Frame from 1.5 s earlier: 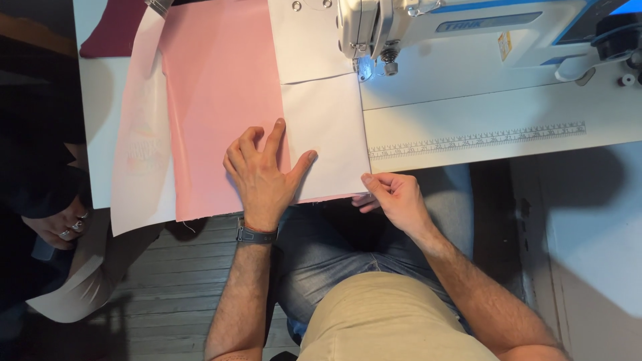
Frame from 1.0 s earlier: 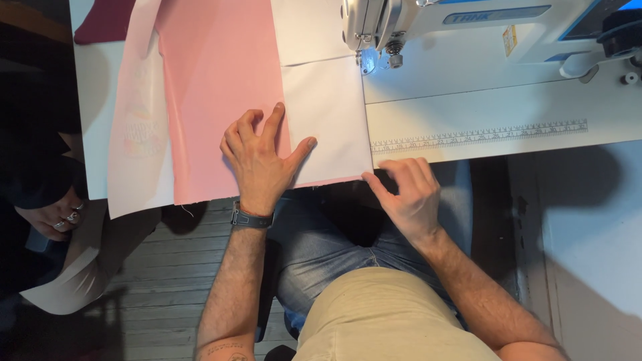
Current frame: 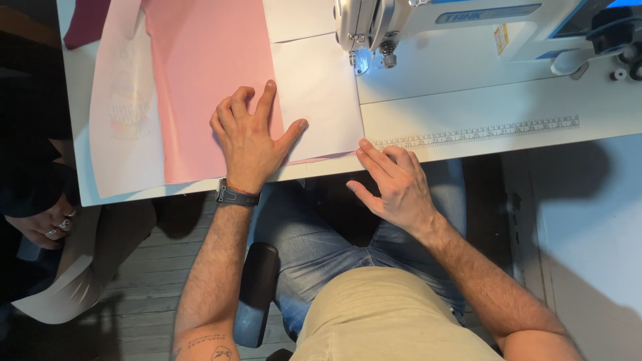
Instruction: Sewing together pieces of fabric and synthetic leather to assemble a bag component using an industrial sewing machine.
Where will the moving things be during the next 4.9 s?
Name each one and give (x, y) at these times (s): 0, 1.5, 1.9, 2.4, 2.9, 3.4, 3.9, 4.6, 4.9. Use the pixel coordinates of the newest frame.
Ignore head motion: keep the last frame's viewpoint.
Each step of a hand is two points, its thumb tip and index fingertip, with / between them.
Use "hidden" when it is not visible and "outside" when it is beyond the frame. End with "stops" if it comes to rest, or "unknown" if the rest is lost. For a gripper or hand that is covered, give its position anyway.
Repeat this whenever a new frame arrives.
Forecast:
pink and white fabric bag panel with black leather trim: (226, 78) (219, 53) (216, 47) (214, 42) (215, 35) (209, 33) stops
left hand: (307, 121)/(275, 87) (300, 96)/(269, 55) (298, 86)/(266, 44) (295, 76)/(265, 34) (295, 66)/(262, 25) (295, 56)/(261, 14) (296, 42)/outside (298, 49)/(262, 1) (295, 42)/outside
right hand: (351, 179)/(360, 150) (344, 166)/(353, 100) (345, 163)/(354, 98) (344, 159)/(353, 94) (431, 141)/(445, 81) (496, 117)/(537, 73) (505, 119)/(540, 78) (503, 116)/(540, 85) (505, 114)/(548, 82)

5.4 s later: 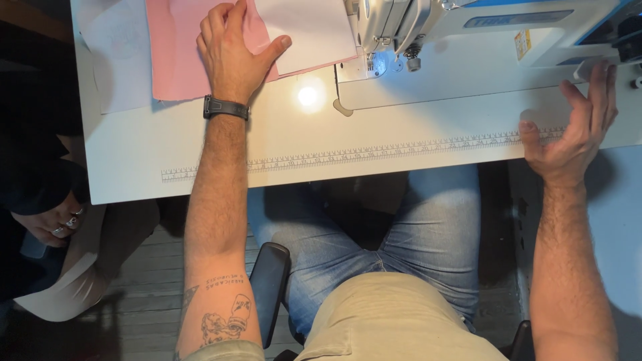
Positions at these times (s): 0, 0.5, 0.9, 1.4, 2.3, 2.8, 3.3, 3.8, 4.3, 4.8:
pink and white fabric bag panel with black leather trim: (213, 30) (208, 20) (205, 28) (183, 77) (177, 150) (167, 131) (190, 94) (174, 110) (167, 119) (158, 118)
black-handled scissors: outside outside outside outside outside outside outside (556, 95) (413, 126) (384, 112)
left hand: (289, 40)/(247, 3) (285, 62)/(240, 26) (280, 78)/(234, 43) (272, 90)/(215, 78) (273, 135)/(217, 139) (271, 135)/(218, 127) (277, 126)/(224, 113) (288, 116)/(287, 87) (326, 78)/(298, 61) (321, 99)/(283, 63)
right hand: (519, 117)/(561, 84) (523, 118)/(560, 86) (522, 121)/(560, 86) (523, 122)/(562, 86) outside outside outside unknown

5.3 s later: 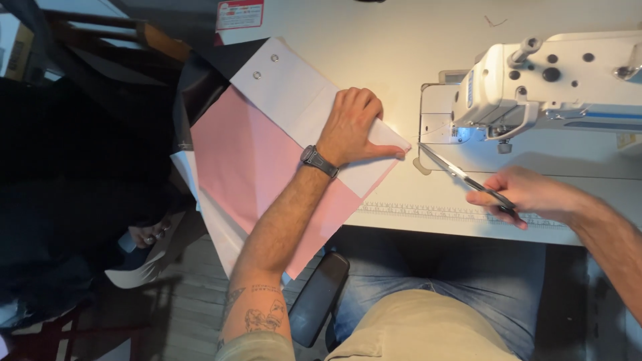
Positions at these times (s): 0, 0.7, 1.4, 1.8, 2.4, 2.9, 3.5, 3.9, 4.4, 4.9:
pink and white fabric bag panel with black leather trim: (276, 160) (316, 212) (317, 210) (315, 211) (315, 211) (318, 204) (317, 205) (322, 210) (325, 214) (329, 216)
black-handled scissors: (471, 183) (413, 247) (424, 241) (419, 247) (419, 221) (374, 154) (372, 152) (408, 172) (405, 170) (412, 168)
left hand: (405, 160)/(378, 120) (338, 116)/(330, 102) (326, 103)/(326, 104) (333, 112)/(332, 111) (307, 98)/(309, 98) (309, 97)/(313, 101) (308, 98)/(313, 100) (292, 108)/(296, 115) (345, 112)/(340, 113) (336, 107)/(334, 112)
right hand: (471, 201)/(497, 215) (409, 270)/(429, 258) (418, 275)/(441, 271) (420, 283)/(443, 275) (419, 258)/(421, 256) (387, 137)/(387, 178) (375, 140)/(383, 174) (401, 188)/(407, 209) (395, 188)/(401, 207) (411, 194)/(411, 200)

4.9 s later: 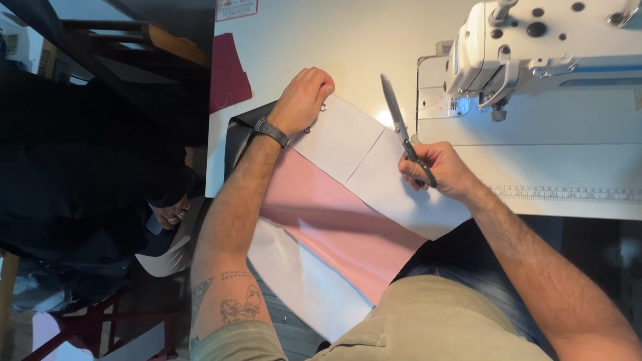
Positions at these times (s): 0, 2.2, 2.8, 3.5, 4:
pink and white fabric bag panel with black leather trim: (326, 196) (241, 171) (278, 169) (306, 139) (376, 202)
black-handled scissors: (406, 142) hidden hidden outside outside
left hand: (328, 86)/(326, 91) (80, 125)/(88, 129) (180, 141)/(176, 145) (332, 193)/(327, 185) (421, 310)/(433, 276)
right hand: (404, 168)/(407, 175) (367, 218)/(363, 230) (426, 113)/(396, 100) (386, 215)/(384, 209) (510, 228)/(506, 210)

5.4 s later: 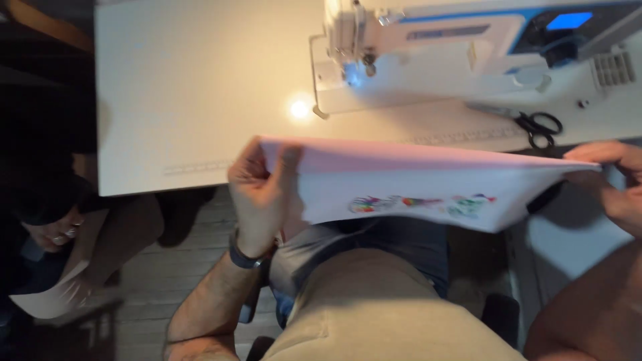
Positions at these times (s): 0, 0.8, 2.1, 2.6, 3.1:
pink and white fabric bag panel with black leather trim: (411, 186) (410, 164) (259, 183) (273, 182) (296, 171)
left hand: (292, 151)/(294, 157) (336, 169)/(302, 144) (215, 91)/(206, 76) (175, 115)/(165, 107) (220, 79)/(205, 41)
right hand: (572, 178)/(578, 164) (389, 164)/(395, 128) (370, 212)/(376, 178) (403, 196)/(403, 187) (370, 143)/(367, 134)

